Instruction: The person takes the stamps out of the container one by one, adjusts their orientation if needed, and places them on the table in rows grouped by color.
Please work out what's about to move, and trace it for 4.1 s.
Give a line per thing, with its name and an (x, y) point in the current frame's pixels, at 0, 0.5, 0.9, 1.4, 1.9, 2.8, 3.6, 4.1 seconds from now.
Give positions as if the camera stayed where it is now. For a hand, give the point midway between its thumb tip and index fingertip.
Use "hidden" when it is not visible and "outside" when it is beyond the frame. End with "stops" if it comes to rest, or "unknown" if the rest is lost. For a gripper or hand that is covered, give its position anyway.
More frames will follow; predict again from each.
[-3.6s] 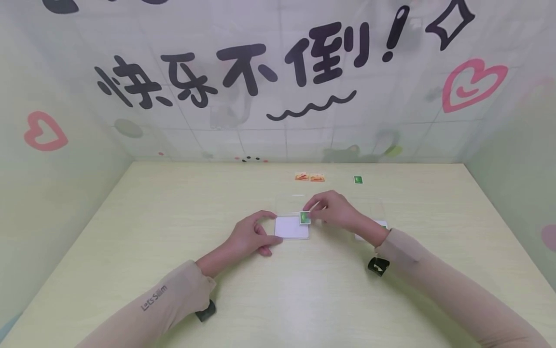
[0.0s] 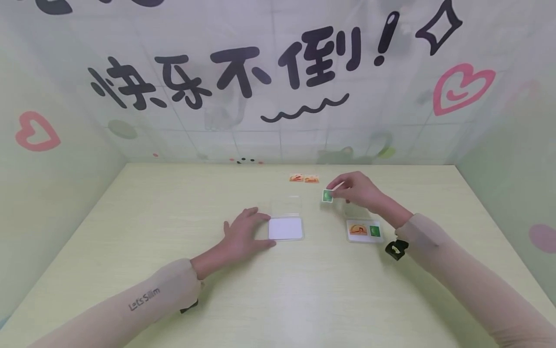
green stamp: (328, 196) (332, 190) (336, 189) (337, 184) (342, 182) stops
right hand: (321, 193) (325, 187) (329, 186) (331, 182) (335, 180) (337, 177) stops

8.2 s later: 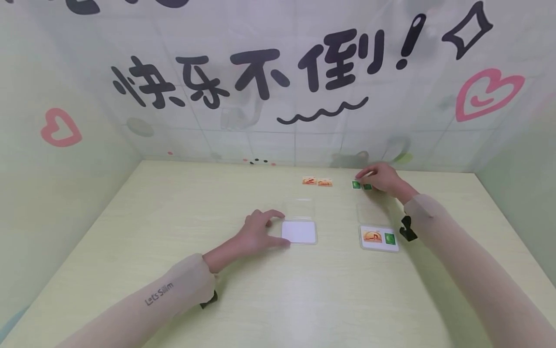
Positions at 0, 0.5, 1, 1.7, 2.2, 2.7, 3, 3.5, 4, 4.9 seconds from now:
left hand: (279, 230) (281, 229) (284, 228) (293, 229) (303, 230) (316, 232) (322, 232) (331, 234) (337, 235) (341, 232)
right hand: (350, 180) (351, 182) (351, 186) (353, 190) (354, 193) (354, 196) (356, 197) (357, 200) (361, 203) (366, 210)

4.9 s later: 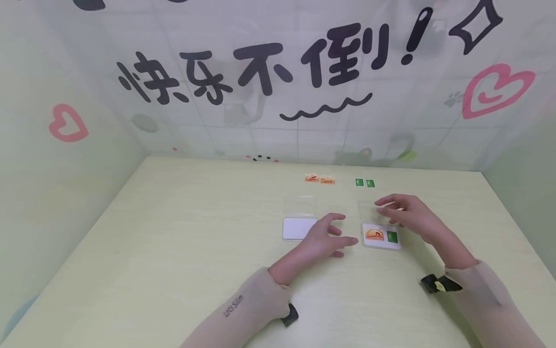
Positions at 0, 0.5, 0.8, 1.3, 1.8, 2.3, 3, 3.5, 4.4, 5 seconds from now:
left hand: (343, 229) (344, 229) (345, 229) (348, 231) (354, 231) stops
right hand: (369, 208) (371, 211) (372, 213) (376, 220) (377, 225) (377, 227) (375, 229) stops

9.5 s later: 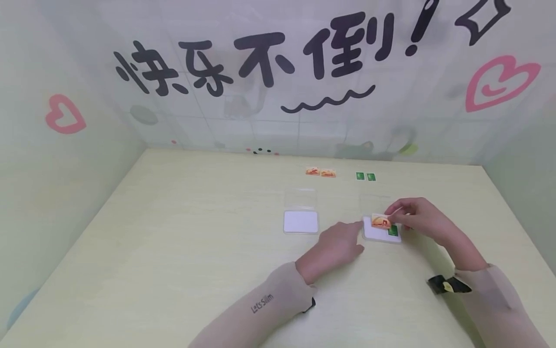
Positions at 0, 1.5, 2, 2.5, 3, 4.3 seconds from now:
orange stamp: (381, 221) (377, 212) (374, 209) (371, 204) (367, 199) (352, 188)
left hand: (354, 234) (352, 251) stops
right hand: (380, 217) (374, 208) (372, 205) (368, 200) (363, 195) (350, 183)

